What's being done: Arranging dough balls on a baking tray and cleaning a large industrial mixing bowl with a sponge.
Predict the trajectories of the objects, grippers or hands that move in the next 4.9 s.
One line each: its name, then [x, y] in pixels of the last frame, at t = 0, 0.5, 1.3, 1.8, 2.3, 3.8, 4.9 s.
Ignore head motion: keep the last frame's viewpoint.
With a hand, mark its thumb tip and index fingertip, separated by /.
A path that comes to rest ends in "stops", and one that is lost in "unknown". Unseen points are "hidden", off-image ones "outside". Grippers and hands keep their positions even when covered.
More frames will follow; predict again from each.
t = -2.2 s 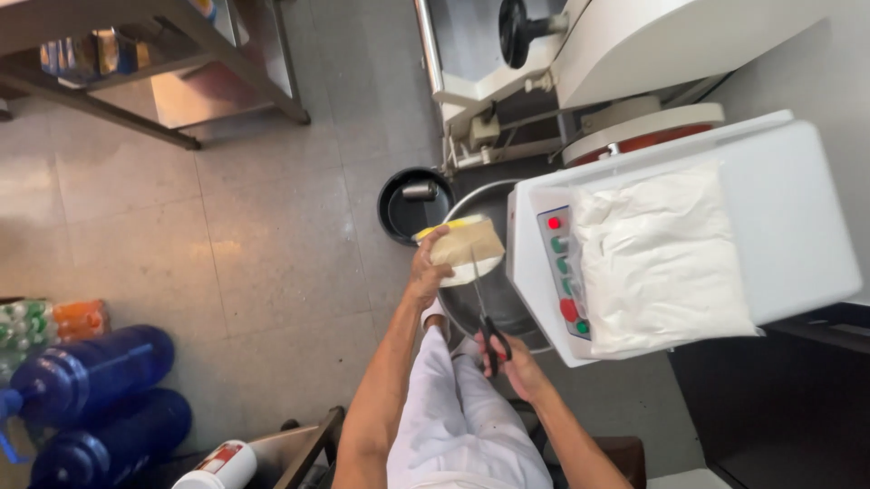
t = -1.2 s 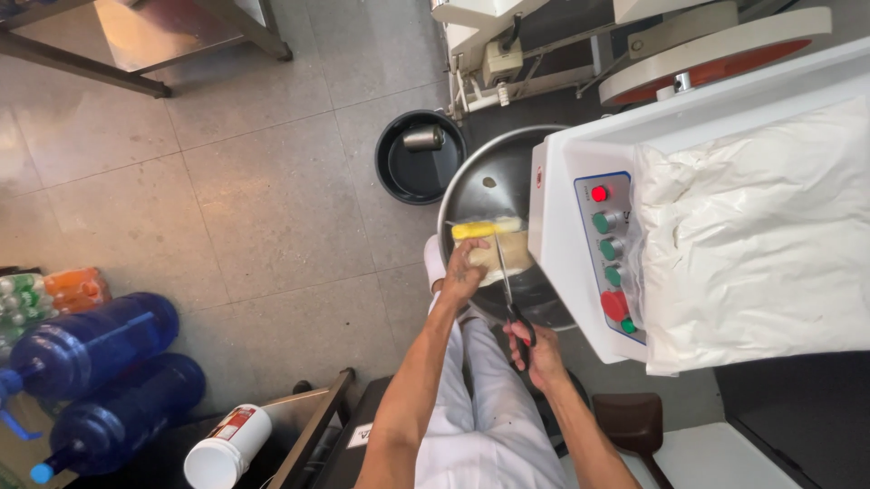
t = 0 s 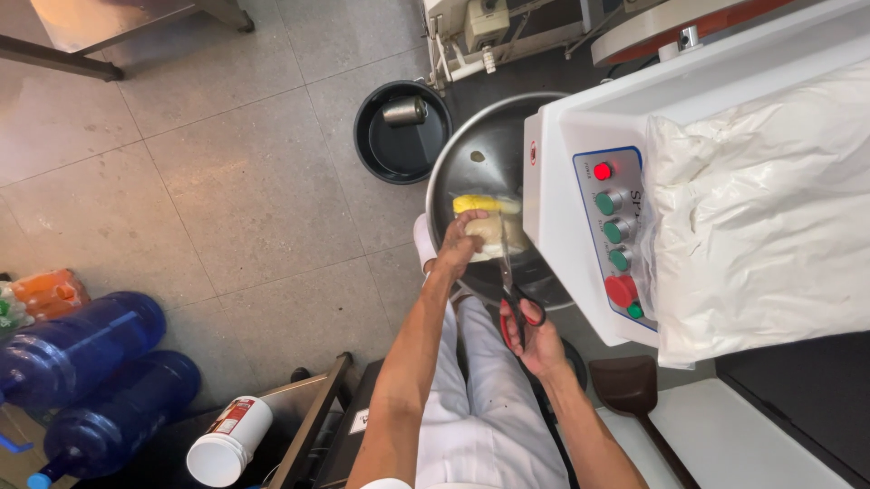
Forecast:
black and red scissors: [510, 283] [512, 269] [468, 207] [504, 226] [516, 231] [515, 236] [528, 253]
clear plastic ingredient bag with yellow and white fat: [488, 227] [485, 199] [485, 214] [474, 216] [480, 211] [484, 215] [488, 216]
left hand: [481, 246]/[485, 216] [476, 225]/[489, 205] [467, 240]/[470, 239] [457, 228]/[460, 228] [462, 223]/[463, 224] [468, 221]/[472, 211] [464, 216]/[462, 212]
right hand: [523, 301]/[502, 311] [523, 292]/[526, 279] [483, 235]/[487, 218] [508, 242]/[515, 229] [516, 243]/[523, 238] [520, 242]/[526, 239] [534, 268]/[541, 266]

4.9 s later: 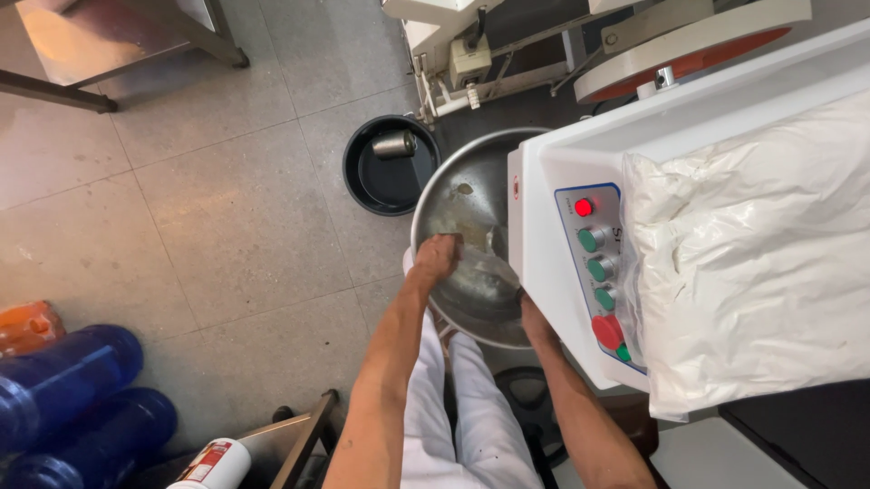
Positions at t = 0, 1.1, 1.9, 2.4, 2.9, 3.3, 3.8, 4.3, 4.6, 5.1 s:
black and red scissors: [521, 289] [504, 282] [488, 313] [504, 296] [505, 305] [509, 308] [515, 311] [516, 311] [517, 313] [514, 303]
clear plastic ingredient bag with yellow and white fat: [480, 253] [483, 284] [469, 259] [456, 265] [463, 272] [465, 268] [469, 274] [466, 265] [469, 257] [498, 294]
left hand: [455, 253]/[454, 249] [489, 315]/[478, 280] [475, 247]/[461, 236] [458, 259]/[434, 247] [457, 262]/[436, 250] [465, 270]/[446, 250] [465, 274]/[447, 248] [465, 267]/[452, 249] [468, 273]/[454, 251] [470, 265]/[461, 267]
right hand: [527, 305]/[534, 303] [505, 273]/[505, 278] [490, 294]/[479, 306] [510, 282]/[513, 289] [507, 296]/[508, 298] [510, 294]/[510, 298] [525, 288]/[519, 295] [518, 295]/[514, 301] [524, 301]/[515, 298] [503, 288]/[499, 283]

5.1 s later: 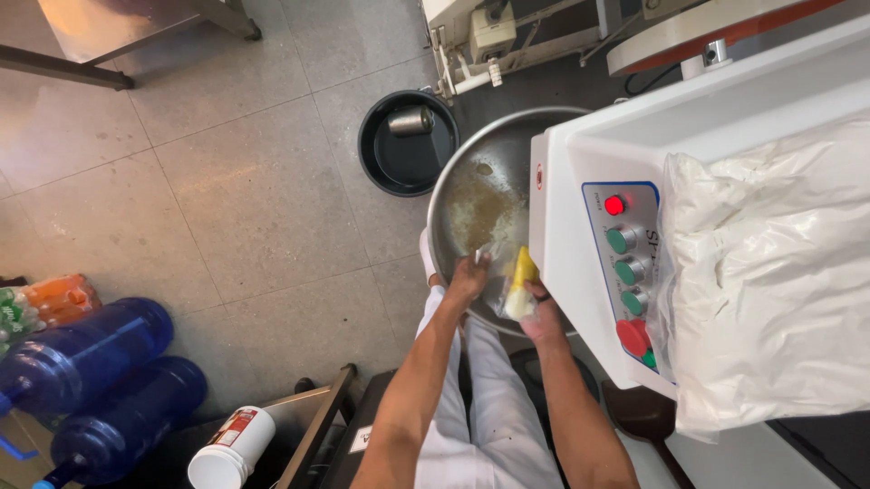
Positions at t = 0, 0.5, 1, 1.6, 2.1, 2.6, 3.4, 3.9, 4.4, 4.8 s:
black and red scissors: [534, 292] [533, 293] [526, 299] [491, 301] [498, 269] [502, 271] [513, 278] [514, 281] [511, 274] [492, 272]
clear plastic ingredient bag with yellow and white fat: [518, 283] [516, 283] [509, 291] [471, 288] [480, 260] [487, 253] [496, 250] [495, 253] [486, 282] [465, 276]
left hand: [489, 251]/[480, 252] [481, 236]/[487, 233] [470, 251]/[466, 236] [464, 241]/[466, 240] [463, 241]/[473, 217] [462, 222]/[471, 214] [470, 246]/[468, 244] [459, 237]/[467, 231] [473, 247]/[492, 253] [461, 250]/[471, 251]
right hand: [523, 277]/[520, 271] [512, 286]/[515, 271] [502, 292]/[506, 279] [464, 299]/[467, 286] [510, 283]/[508, 257] [513, 286]/[511, 257] [509, 283]/[521, 268] [515, 287]/[527, 275] [487, 299]/[499, 283] [480, 302]/[488, 276]

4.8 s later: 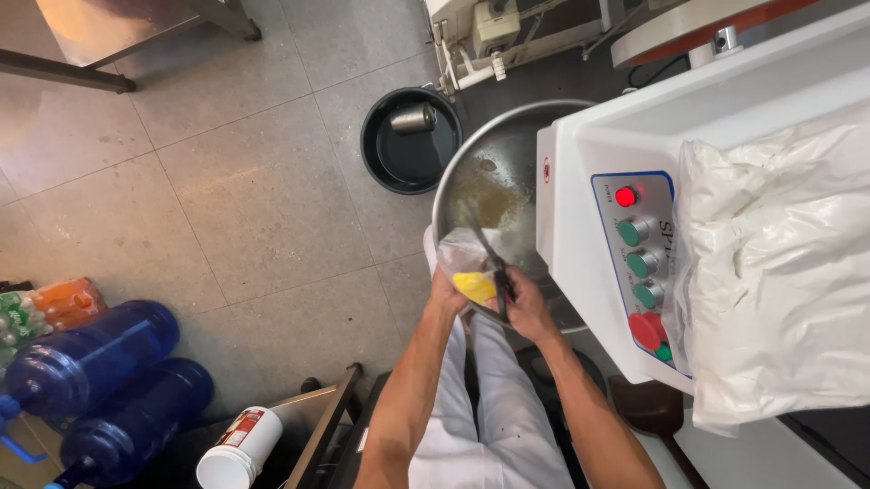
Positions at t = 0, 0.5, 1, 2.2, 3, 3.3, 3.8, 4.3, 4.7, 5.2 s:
black and red scissors: [498, 269] [509, 243] [505, 224] outside outside outside outside outside outside outside
clear plastic ingredient bag with yellow and white fat: [470, 273] [473, 257] [442, 249] outside hidden hidden hidden hidden hidden hidden
left hand: [466, 247]/[475, 248] [424, 246]/[471, 227] [454, 247]/[446, 227] unknown
right hand: [486, 299]/[494, 273] [488, 269]/[502, 251] [474, 253]/[492, 236] outside outside outside outside outside outside outside

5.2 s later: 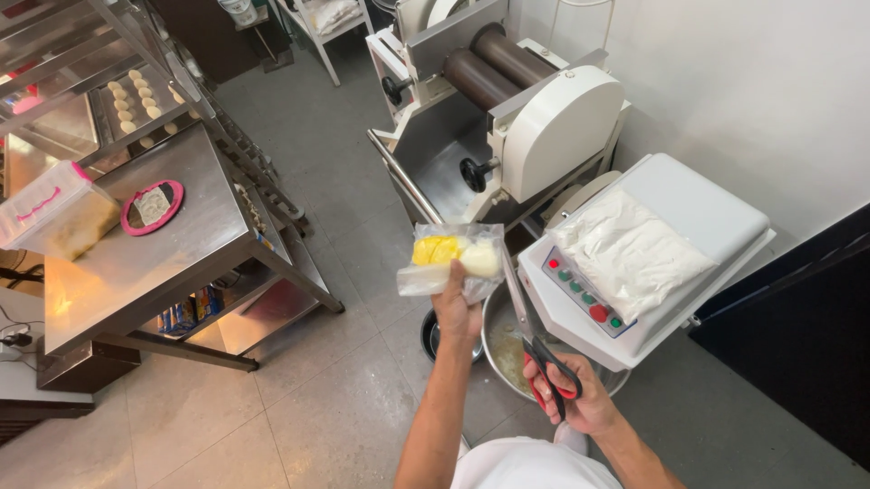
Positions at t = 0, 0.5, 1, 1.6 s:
black and red scissors: [531, 340] [542, 361] stops
right hand: [550, 365]/[527, 376] [568, 384]/[545, 400] [557, 389]/[542, 399] [560, 385]/[547, 395]

